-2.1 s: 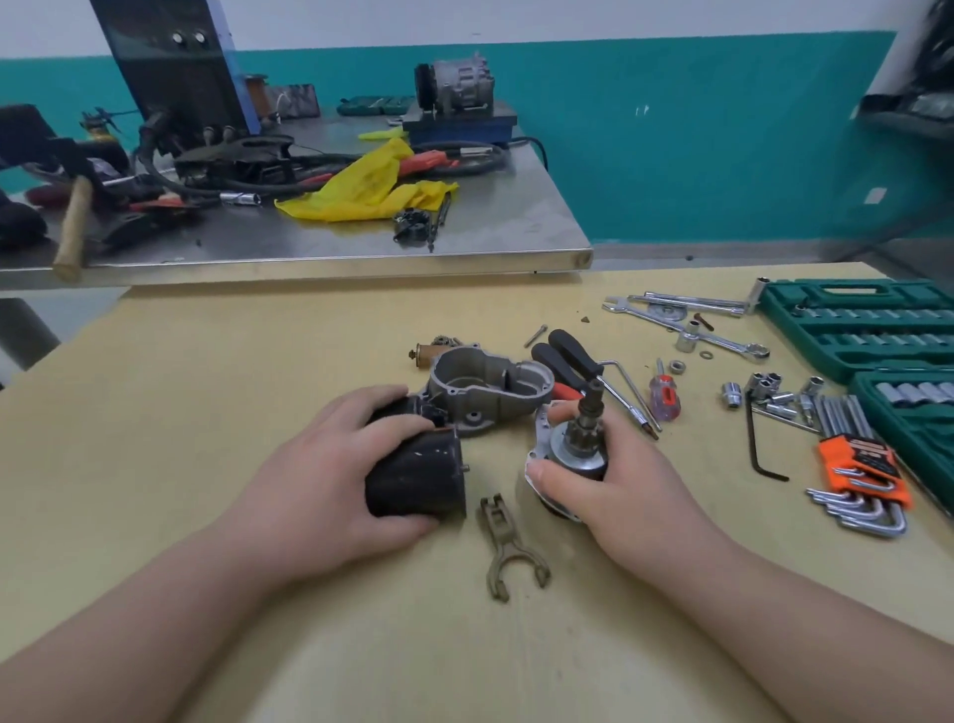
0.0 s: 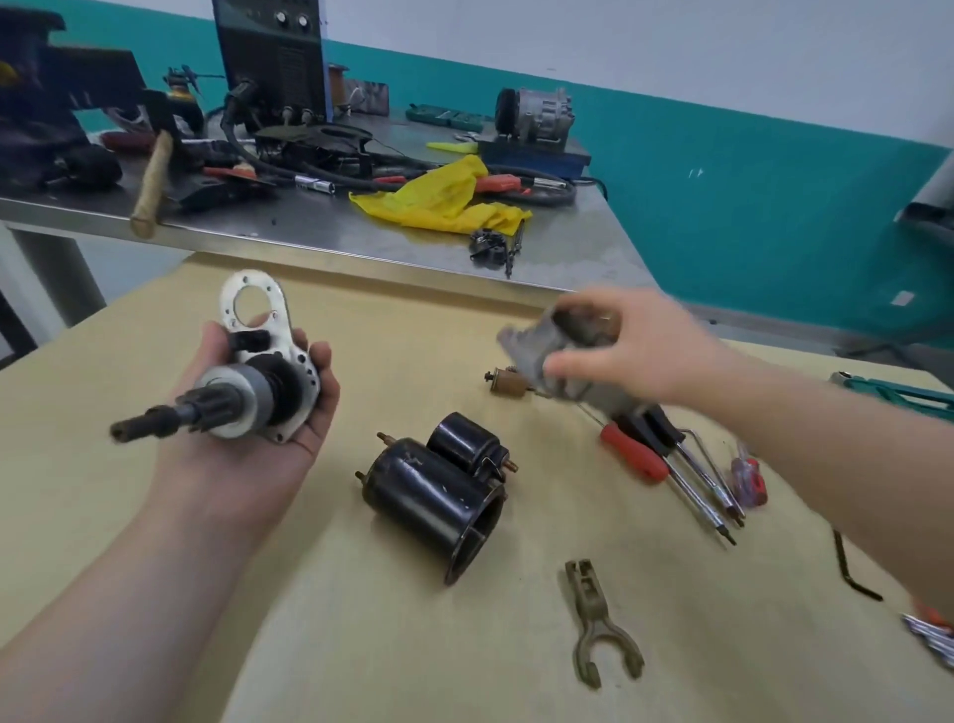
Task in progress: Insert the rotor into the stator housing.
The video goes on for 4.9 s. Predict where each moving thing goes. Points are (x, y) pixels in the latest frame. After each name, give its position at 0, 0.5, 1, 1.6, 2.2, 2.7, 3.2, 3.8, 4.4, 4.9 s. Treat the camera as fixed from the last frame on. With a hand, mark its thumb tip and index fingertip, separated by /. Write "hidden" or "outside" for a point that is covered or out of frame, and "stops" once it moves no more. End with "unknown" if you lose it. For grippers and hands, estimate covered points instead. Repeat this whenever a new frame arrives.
starter drive gear assembly with silver plate: (250, 388) (328, 411) (324, 405) (341, 407) (336, 409) (328, 411) (305, 385) (560, 514) (531, 567) (536, 551)
grey cast aluminium end housing: (566, 358) (562, 335) (570, 338) stops
copper solenoid plunger: (508, 383) (508, 383) (491, 381) (481, 420) stops
long red-handled screwdriver: (623, 444) (623, 444) (623, 444) (623, 444) (604, 433) (648, 484) stops
left hand: (239, 319)/(280, 313) (335, 344)/(360, 364) (333, 341)/(358, 365) (340, 348)/(370, 372) (342, 345)/(365, 368) (342, 346)/(366, 369) (300, 315)/(322, 338) (659, 425)/(681, 438) (602, 495)/(625, 497) (582, 481)/(615, 486)
right hand: (542, 363)/(544, 308) (544, 341)/(557, 297) (494, 377)/(493, 372) (553, 379)/(545, 390) (602, 421)/(586, 427) (566, 379)/(548, 362) (572, 388)/(572, 398) (665, 488)/(674, 460) (657, 527)/(659, 514) (669, 513)/(675, 512)

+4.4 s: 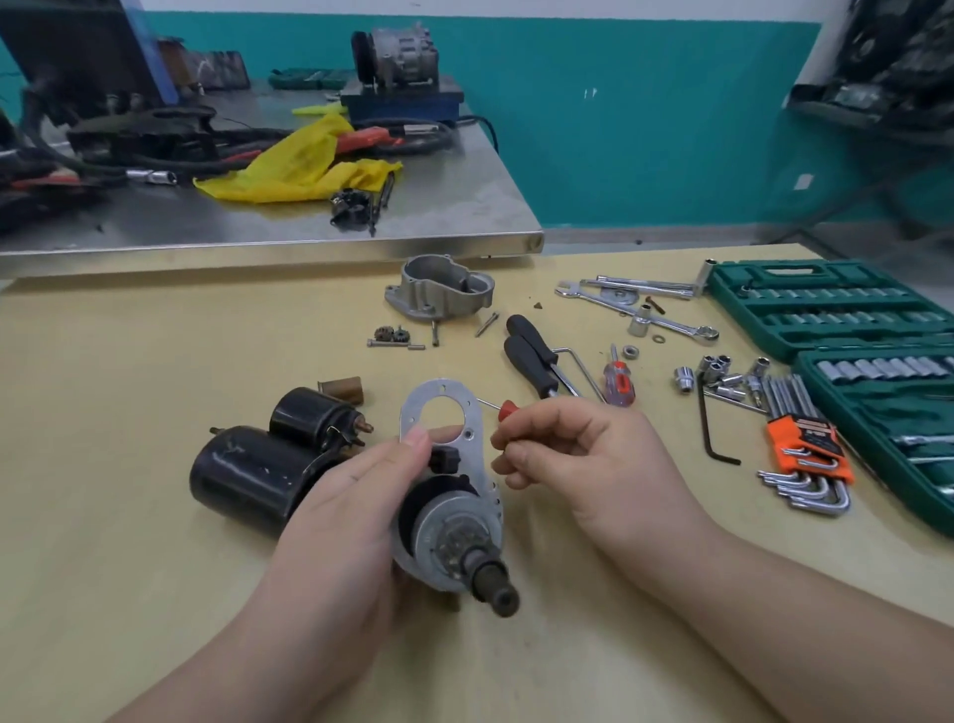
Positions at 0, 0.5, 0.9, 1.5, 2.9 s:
starter drive gear assembly with silver plate: (452, 519) (447, 503) (467, 525) (489, 548) (545, 472)
left hand: (419, 435)/(463, 430) (404, 425)/(453, 422) (431, 435)/(476, 426) (453, 456)/(488, 439) (465, 377)/(472, 326)
right hand: (514, 451)/(502, 439) (516, 435)/(509, 433) (505, 458)/(501, 446) (503, 456)/(507, 447) (554, 381)/(489, 425)

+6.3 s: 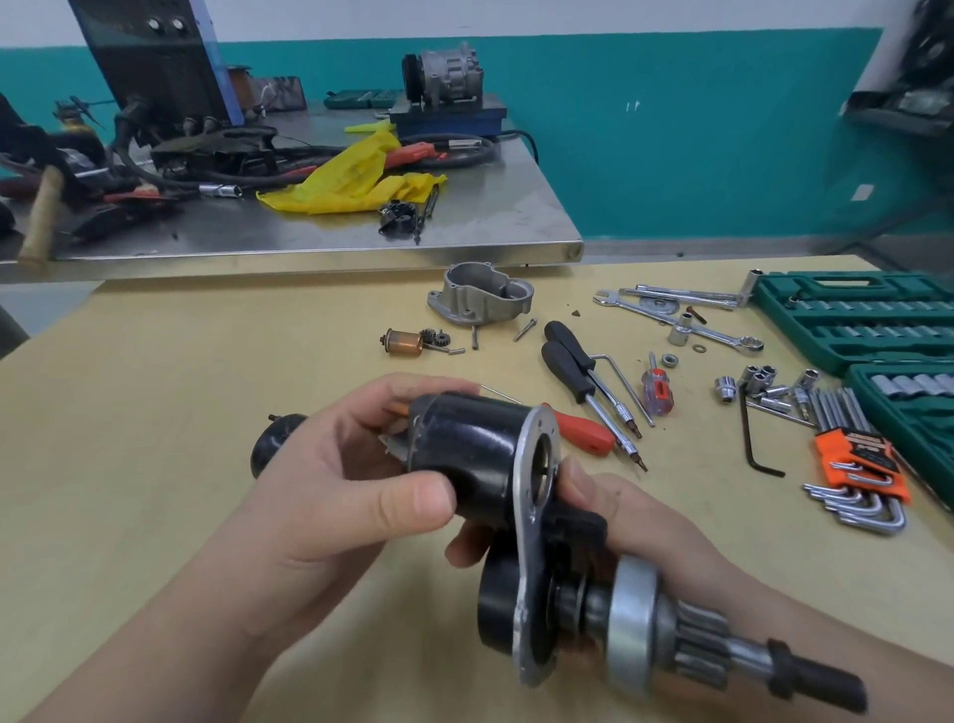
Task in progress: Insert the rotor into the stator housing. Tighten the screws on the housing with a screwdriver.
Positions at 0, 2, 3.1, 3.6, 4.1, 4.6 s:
starter drive gear assembly with silver plate: hidden (561, 621) (533, 567) (540, 553) (553, 554) (547, 562)
small black solenoid: (465, 452) (453, 538) (449, 505) (456, 511) (468, 517) (455, 523)
left hand: (476, 493)/(482, 409) (482, 471)/(482, 529) (458, 445)/(481, 505) (452, 451)/(485, 480) (473, 465)/(497, 480) (458, 459)/(490, 479)

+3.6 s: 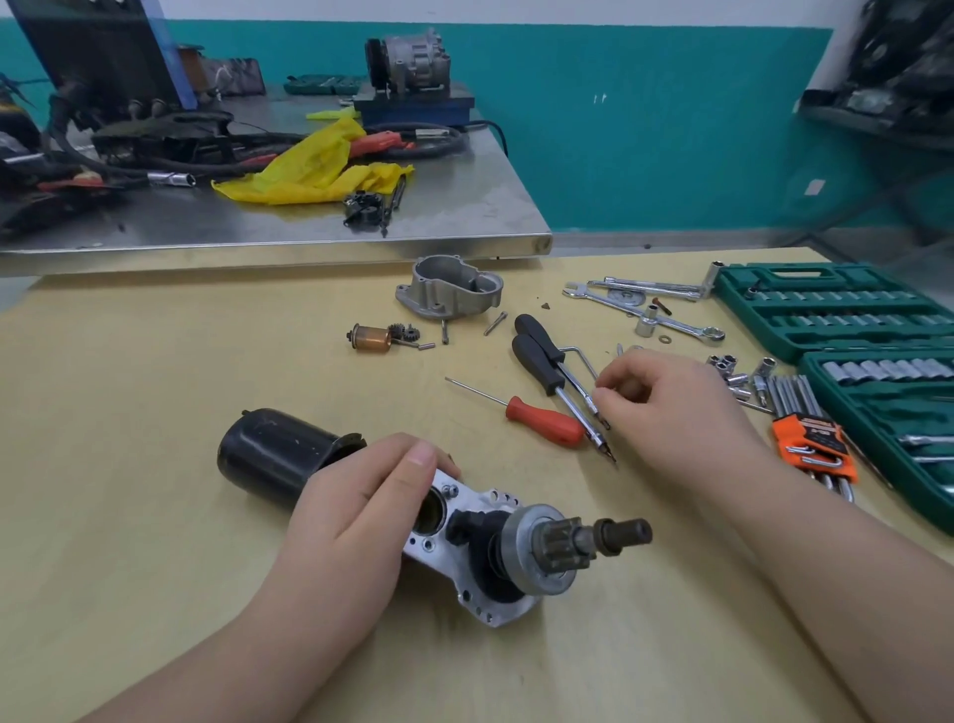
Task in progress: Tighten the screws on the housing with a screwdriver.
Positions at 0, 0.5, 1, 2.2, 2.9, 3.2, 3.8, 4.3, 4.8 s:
starter drive gear assembly with silver plate: (510, 549) (523, 549) (517, 557) (546, 532) (569, 487) (525, 564) (524, 604) (528, 594) (527, 594)
small black solenoid: (425, 510) (437, 516) (424, 522) (401, 512) (428, 498) (418, 524) (432, 543) (437, 539) (439, 536)
small silver screw: (450, 490) (460, 494) (451, 499) hidden hidden hidden (465, 508) (470, 514) (468, 516)
left hand: (419, 450)/(454, 477) (441, 463)/(467, 477) (426, 457)/(459, 476) (359, 424)/(435, 468) (383, 403)/(452, 454) (384, 414)/(441, 435) (443, 487)/(459, 500) (444, 494)/(474, 502) (439, 484)/(464, 496)
right hand: (599, 388)/(596, 394) (590, 402)/(592, 415) (508, 444)/(493, 439) (500, 451)/(487, 486) (537, 436)/(519, 435) (464, 492)/(473, 502) (459, 522)/(464, 498) (462, 510)/(462, 481) (471, 516)/(469, 505)

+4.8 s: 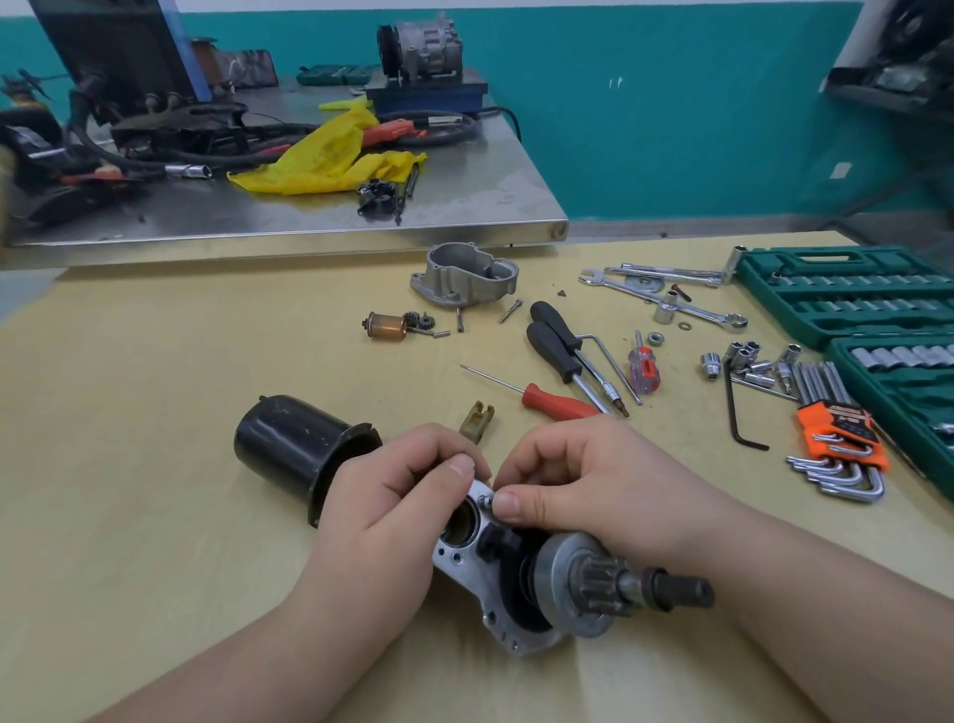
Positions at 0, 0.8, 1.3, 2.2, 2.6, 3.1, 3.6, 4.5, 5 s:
starter drive gear assembly with silver plate: (547, 578) (551, 573) (554, 581) (553, 580) (558, 584) (568, 518) (565, 477) stops
small black solenoid: (458, 520) (464, 523) (464, 529) (465, 525) (475, 509) (486, 491) (491, 452) (488, 441) (489, 441)
stubby red and clear screwdriver: (642, 367) (642, 367) (642, 367) (642, 367) (642, 367) (644, 360) (643, 367) (610, 348) (585, 373)
small silver screw: (487, 501) (488, 497) (488, 498) (493, 498) hidden hidden hidden hidden (520, 419)
left hand: (458, 469)/(483, 482) (464, 465)/(487, 477) (471, 470)/(491, 489) (469, 467)/(488, 483) (506, 492)/(491, 490) (500, 439)/(492, 447) (505, 407)/(514, 418) (495, 382)/(517, 421) (502, 378)/(514, 420)
right hand: (490, 501)/(487, 490) (482, 499)/(508, 510) (484, 507)/(501, 512) (492, 502)/(510, 512) (513, 489)/(523, 491) (641, 352)/(631, 339) (623, 362)/(625, 354) (620, 342)/(606, 317) (603, 379)/(579, 336)

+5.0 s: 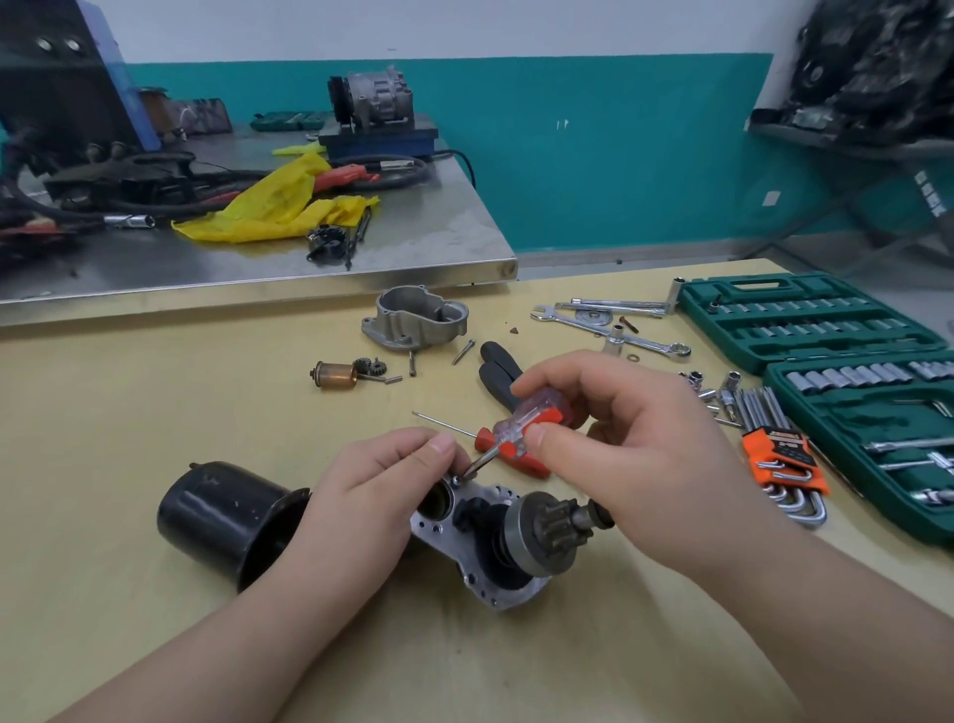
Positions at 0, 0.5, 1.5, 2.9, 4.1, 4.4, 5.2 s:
stubby red and clear screwdriver: (522, 426) (520, 429) (518, 436) (515, 438) (506, 440) (509, 441) (515, 440)
right hand: (539, 433)/(512, 390) (530, 436)/(501, 400) (524, 448)/(493, 409) (527, 450)/(492, 396) (535, 424)/(509, 369) (539, 419)/(509, 370) (523, 432)/(510, 373)

